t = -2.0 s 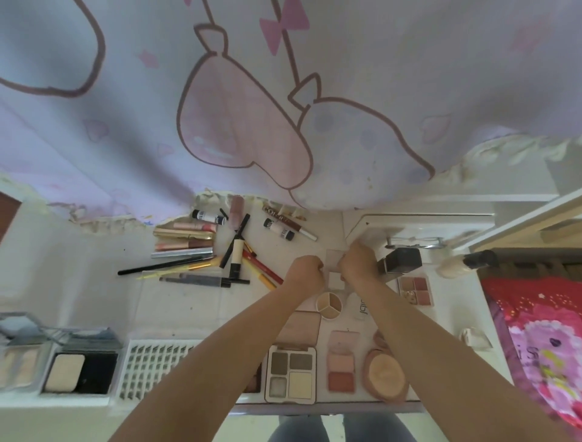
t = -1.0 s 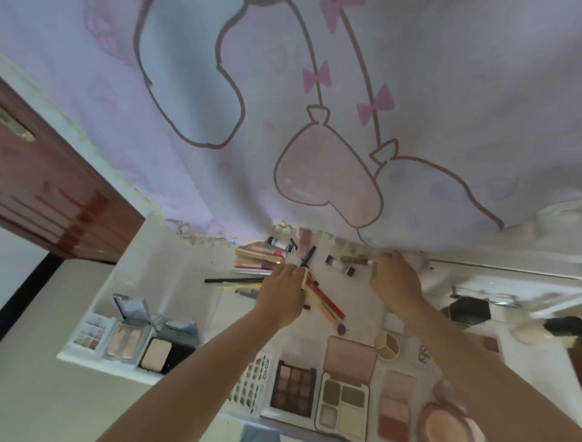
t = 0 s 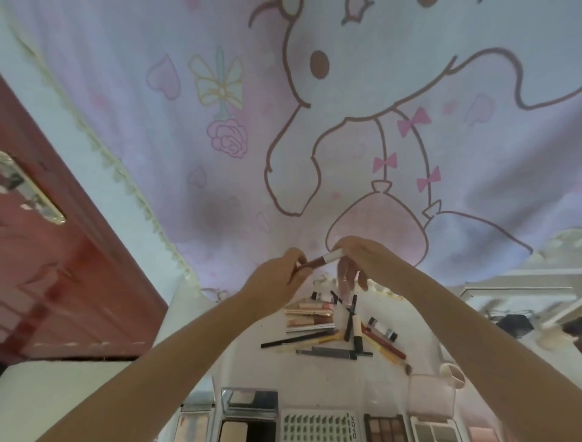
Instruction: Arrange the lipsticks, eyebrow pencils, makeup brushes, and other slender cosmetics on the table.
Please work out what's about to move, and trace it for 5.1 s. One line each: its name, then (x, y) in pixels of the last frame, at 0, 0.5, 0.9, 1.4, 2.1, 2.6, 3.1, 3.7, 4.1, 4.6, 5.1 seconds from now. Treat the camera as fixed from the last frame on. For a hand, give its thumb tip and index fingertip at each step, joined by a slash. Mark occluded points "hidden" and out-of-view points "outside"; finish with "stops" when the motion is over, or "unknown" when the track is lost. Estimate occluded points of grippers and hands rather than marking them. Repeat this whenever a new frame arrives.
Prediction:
brown cosmetic pencil with silver cap: (317, 262) (318, 244) (299, 251) (271, 266) (240, 294) (220, 315) (216, 328) (215, 316) (204, 329) stops
slim silver cosmetic pen: (310, 328) (310, 328) (310, 328) (310, 328) (310, 328) (310, 328) (302, 330) (292, 317) (281, 305) (266, 301) (261, 289)
left hand: (312, 263)/(309, 264) (310, 239)/(303, 237) (293, 246)/(288, 246) (261, 262)/(257, 266) (234, 301)/(234, 307) (218, 325)/(209, 330) (215, 337)/(208, 343) (223, 329)/(212, 325) (280, 308)/(274, 303) (270, 308)/(261, 317) (260, 290)/(253, 286)
right hand: (335, 244)/(332, 262) (331, 224)/(336, 247) (314, 240)/(314, 253) (289, 262)/(286, 262) (287, 290)/(278, 287) (320, 317)/(319, 318) (317, 327)/(316, 326) (304, 314)/(300, 307) (288, 287)/(292, 301) (276, 293)/(276, 298) (281, 286)/(277, 270)

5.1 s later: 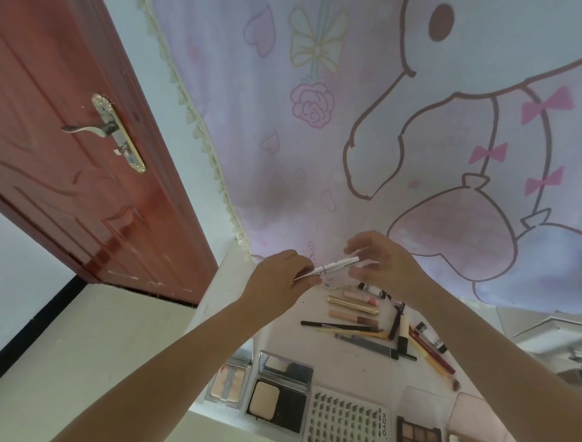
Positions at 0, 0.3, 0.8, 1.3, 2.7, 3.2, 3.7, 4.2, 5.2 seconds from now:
slim silver cosmetic pen: (327, 268) (324, 276) (321, 272) (304, 276) (272, 287) stops
peach cosmetic tube with brown cap: (353, 318) (353, 318) (353, 318) (353, 318) (353, 321) (346, 291) (342, 294) (341, 285) (323, 289)
left hand: (322, 268)/(313, 263) (327, 282)/(314, 289) (317, 284)/(304, 286) (302, 282)/(291, 287) (267, 297)/(260, 296) (337, 291)/(330, 293) (334, 295)/(327, 306) (335, 277)/(319, 297) (317, 295)/(301, 292)
right hand: (344, 269)/(345, 252) (344, 266)/(346, 272) (331, 275)/(326, 258) (319, 267)/(317, 270) (370, 320)/(369, 316) (362, 269)/(357, 284) (356, 270)/(359, 286) (357, 273)/(361, 295) (357, 280)/(351, 283)

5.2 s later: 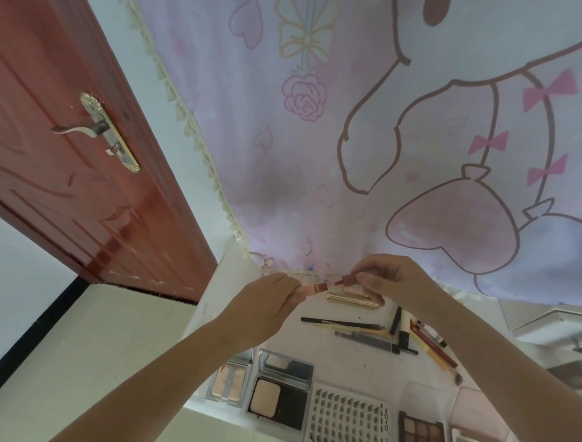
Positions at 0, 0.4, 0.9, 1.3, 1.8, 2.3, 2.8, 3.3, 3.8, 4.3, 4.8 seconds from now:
peach cosmetic tube with brown cap: (318, 288) (312, 292) (275, 277) (275, 289) (276, 296) stops
long black eyebrow pencil: (341, 324) (341, 324) (341, 324) (341, 324) (341, 324) (338, 319) (347, 306) (355, 295) (266, 280) (281, 295) (276, 297)
left hand: (312, 295)/(297, 292) (296, 299)/(293, 297) (264, 277)/(257, 288) (269, 300)/(260, 307) (269, 311)/(262, 313) (295, 311)/(289, 307) (322, 311)/(319, 300) (327, 285)/(327, 284) (243, 289)/(244, 305) (260, 301)/(261, 316) (257, 305)/(258, 316)
right hand: (353, 277)/(346, 281) (333, 282)/(325, 287) (352, 298)/(350, 308) (379, 335)/(375, 342) (371, 329)/(368, 327) (373, 323)/(369, 323) (371, 304)/(368, 308) (374, 300)/(379, 298) (376, 273)/(380, 276) (320, 282)/(317, 284) (316, 282)/(312, 285)

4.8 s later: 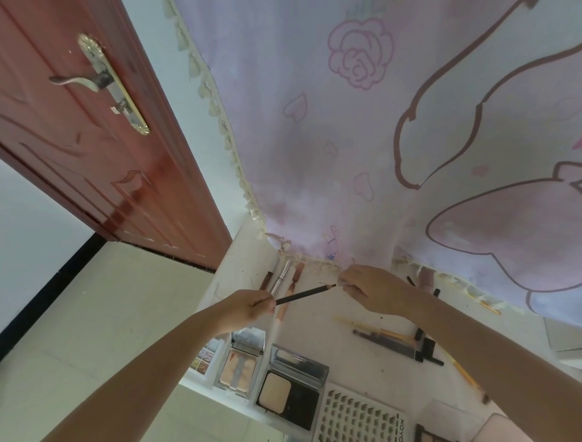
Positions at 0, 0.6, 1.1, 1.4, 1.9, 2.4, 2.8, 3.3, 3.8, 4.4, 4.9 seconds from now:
long black eyebrow pencil: (296, 296) (304, 297) (300, 289) (297, 302) (301, 295) (308, 296) stops
dark gray eyeliner pen: (406, 349) (406, 349) (406, 349) (406, 349) (406, 349) (406, 349) (406, 351) (467, 348) (462, 335) (414, 247) (398, 267)
left hand: (274, 300)/(274, 312) (281, 298)/(282, 311) (290, 296)/(285, 299) (293, 306)/(287, 303) (307, 310)/(298, 310) (339, 322)/(341, 313) (342, 318)/(345, 316) (353, 317)/(348, 307) (437, 322)/(431, 326) (377, 245)/(380, 269) (367, 261)/(372, 285)
right hand: (342, 281)/(336, 282) (344, 285)/(339, 287) (333, 257)/(325, 258) (339, 294)/(333, 287) (369, 293)/(366, 295) (436, 347)/(431, 345) (441, 363)/(436, 363) (488, 343)/(480, 345) (487, 332)/(496, 353) (572, 263)/outside (494, 276)/(489, 298)

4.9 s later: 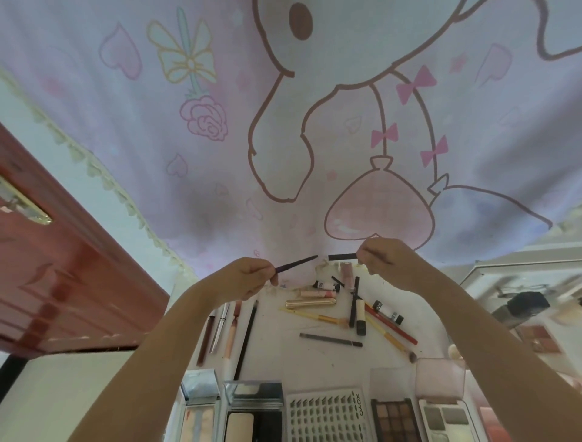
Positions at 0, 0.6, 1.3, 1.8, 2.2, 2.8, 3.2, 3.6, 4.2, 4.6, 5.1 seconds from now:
dark gray eyeliner pen: (291, 265) (300, 280) (256, 318) (250, 318) (250, 335) stops
slim gray eyebrow pencil: (331, 340) (331, 340) (331, 340) (331, 340) (331, 340) (353, 312) (342, 303) (326, 289) (298, 283) (294, 289) (287, 293)
left hand: (270, 270)/(276, 287) (277, 287)/(280, 299) (249, 332)/(244, 337) (254, 332)/(250, 332) (281, 331)/(290, 325) (279, 326)/(292, 320) (327, 304)/(332, 290) (306, 287)/(302, 298) (279, 290)/(284, 304) (276, 296)/(281, 309) (269, 301)/(273, 315)
right hand: (356, 248)/(359, 265) (322, 271)/(321, 274) (267, 297)/(259, 301) (298, 296)/(297, 300) (360, 336)/(356, 337) (375, 312)/(374, 315) (360, 294)/(359, 297) (345, 280)/(352, 290) (350, 271)/(354, 280) (340, 272)/(340, 278) (329, 278)/(336, 285)

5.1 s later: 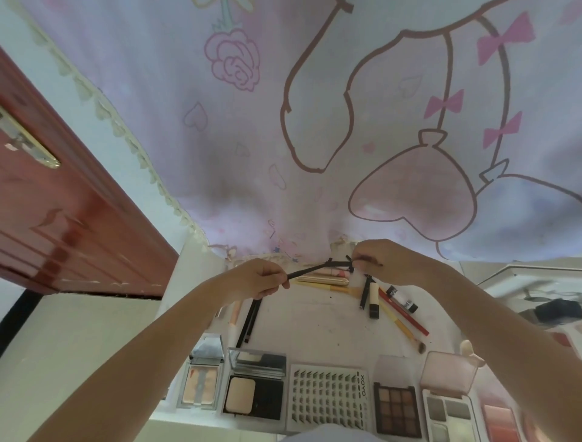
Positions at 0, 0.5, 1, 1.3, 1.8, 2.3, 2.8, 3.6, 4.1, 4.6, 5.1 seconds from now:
slim gray eyebrow pencil: (305, 271) (282, 298) (264, 294) (267, 288) (271, 305) stops
black eyeliner pen: (366, 293) (366, 293) (366, 293) (366, 293) (366, 293) (364, 281) (346, 270) (286, 222) (336, 176) (295, 168) (312, 200)
left hand: (284, 276)/(288, 292) (279, 306)/(272, 314) (264, 309)/(253, 315) (274, 299)/(264, 305) (316, 304)/(315, 298) (325, 301)/(321, 291) (335, 269)/(335, 275) (270, 169)/(283, 170) (317, 178)/(314, 187) (279, 167)/(281, 179) (279, 201)/(283, 212)
right hand: (351, 260)/(357, 269) (305, 269)/(303, 273) (278, 267)/(269, 271) (310, 267)/(309, 273) (366, 291)/(356, 284) (396, 318)/(374, 298) (354, 269)/(347, 265) (356, 214)/(355, 230) (341, 169)/(333, 167) (396, 153)/(396, 161) (339, 189)/(337, 193)

